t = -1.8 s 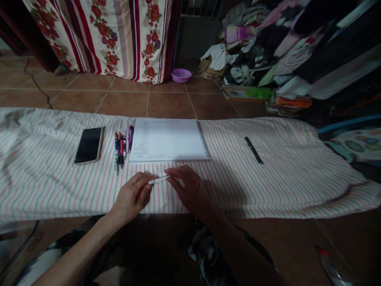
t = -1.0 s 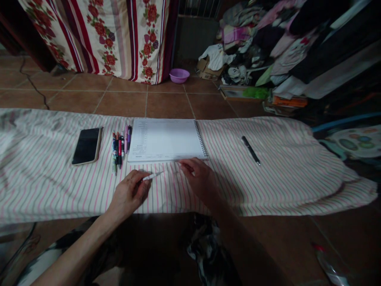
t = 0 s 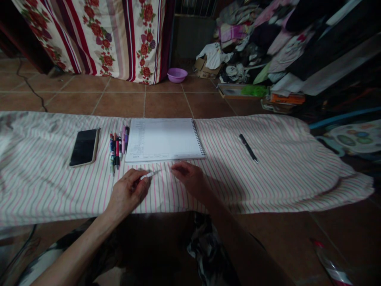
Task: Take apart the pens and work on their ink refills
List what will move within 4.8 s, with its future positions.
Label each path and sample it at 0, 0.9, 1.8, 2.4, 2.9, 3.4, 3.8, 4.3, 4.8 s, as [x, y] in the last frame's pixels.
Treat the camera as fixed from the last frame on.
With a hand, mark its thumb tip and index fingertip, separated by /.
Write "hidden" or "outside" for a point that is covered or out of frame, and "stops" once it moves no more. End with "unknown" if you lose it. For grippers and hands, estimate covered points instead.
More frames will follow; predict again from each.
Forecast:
white pen with red grip: [146, 176] [153, 177] [153, 178] [153, 177] [153, 178] stops
left hand: [146, 179]/[149, 174] [152, 182]/[155, 176] [152, 181]/[156, 176] [152, 181]/[155, 176] [152, 181]/[156, 176] [152, 181]/[156, 177] stops
right hand: [173, 171]/[172, 171] [172, 174]/[169, 173] [172, 174]/[169, 173] [172, 174]/[169, 173] [171, 174]/[168, 174] [170, 176]/[167, 175] [168, 176]/[165, 175] stops

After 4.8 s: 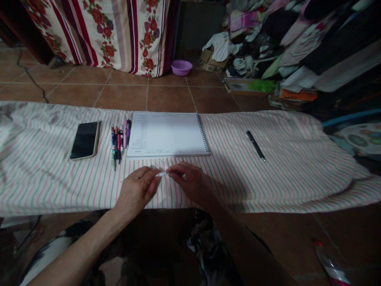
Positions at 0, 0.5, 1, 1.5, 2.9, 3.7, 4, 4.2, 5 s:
left hand: [157, 178]/[161, 172] [157, 178]/[161, 173] [157, 177]/[161, 173] [159, 176]/[162, 172] [161, 175]/[163, 171] [164, 174]/[165, 170] stops
right hand: [170, 174]/[167, 173] [170, 175]/[168, 170] [170, 174]/[169, 171] [171, 173]/[169, 171] [201, 165]/[198, 162] [188, 167]/[184, 162] [185, 167]/[180, 164] [183, 167]/[179, 163] [180, 170]/[177, 167]

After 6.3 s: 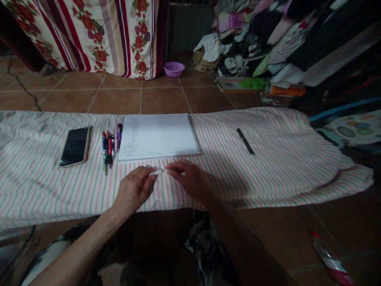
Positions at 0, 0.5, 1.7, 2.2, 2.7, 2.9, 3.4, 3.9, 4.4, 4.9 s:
right hand: [169, 171]/[166, 169] [168, 172]/[166, 170] [167, 174]/[166, 173] [166, 175]/[165, 168] [167, 174]/[165, 172] [166, 174]/[165, 172] [166, 175]/[165, 173] [167, 173]/[165, 172] [167, 173]/[166, 172] [166, 172]/[167, 178]

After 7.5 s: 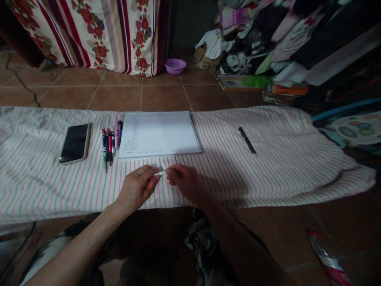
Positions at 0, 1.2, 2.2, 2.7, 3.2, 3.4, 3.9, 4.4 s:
white pen with red grip: [160, 173] [158, 172] [157, 171] [158, 171] [158, 170] [158, 169] [158, 171] [154, 165]
left hand: [158, 178]/[162, 172] [157, 177]/[160, 171] [157, 175]/[159, 171] [156, 175]/[159, 171] [155, 173]/[158, 169] [156, 174]/[158, 168] [156, 175]/[160, 170] [144, 166]/[147, 162]
right hand: [167, 170]/[167, 176] [167, 170]/[166, 171] [165, 169]/[165, 168] [165, 169]/[165, 169] [164, 167]/[164, 168] [164, 167]/[164, 168] [161, 170]/[162, 169] [174, 160]/[174, 162]

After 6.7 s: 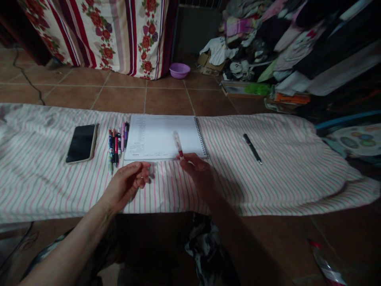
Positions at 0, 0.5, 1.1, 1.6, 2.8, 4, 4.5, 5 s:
white pen with red grip: [178, 145] [204, 158] [200, 163] [197, 162] [202, 160] [225, 149] [295, 139] [285, 146]
left hand: [144, 166]/[149, 166] [166, 174]/[172, 166] [170, 173]/[175, 163] [170, 173]/[173, 164] [170, 173]/[174, 164] [171, 176]/[174, 168] [169, 177]/[172, 169] [169, 177]/[172, 169]
right hand: [180, 161]/[178, 158] [190, 154]/[191, 155] [182, 157]/[182, 159] [181, 157]/[181, 159] [184, 156]/[184, 158] [209, 153]/[204, 163] [286, 149]/[289, 151] [284, 150]/[287, 152]

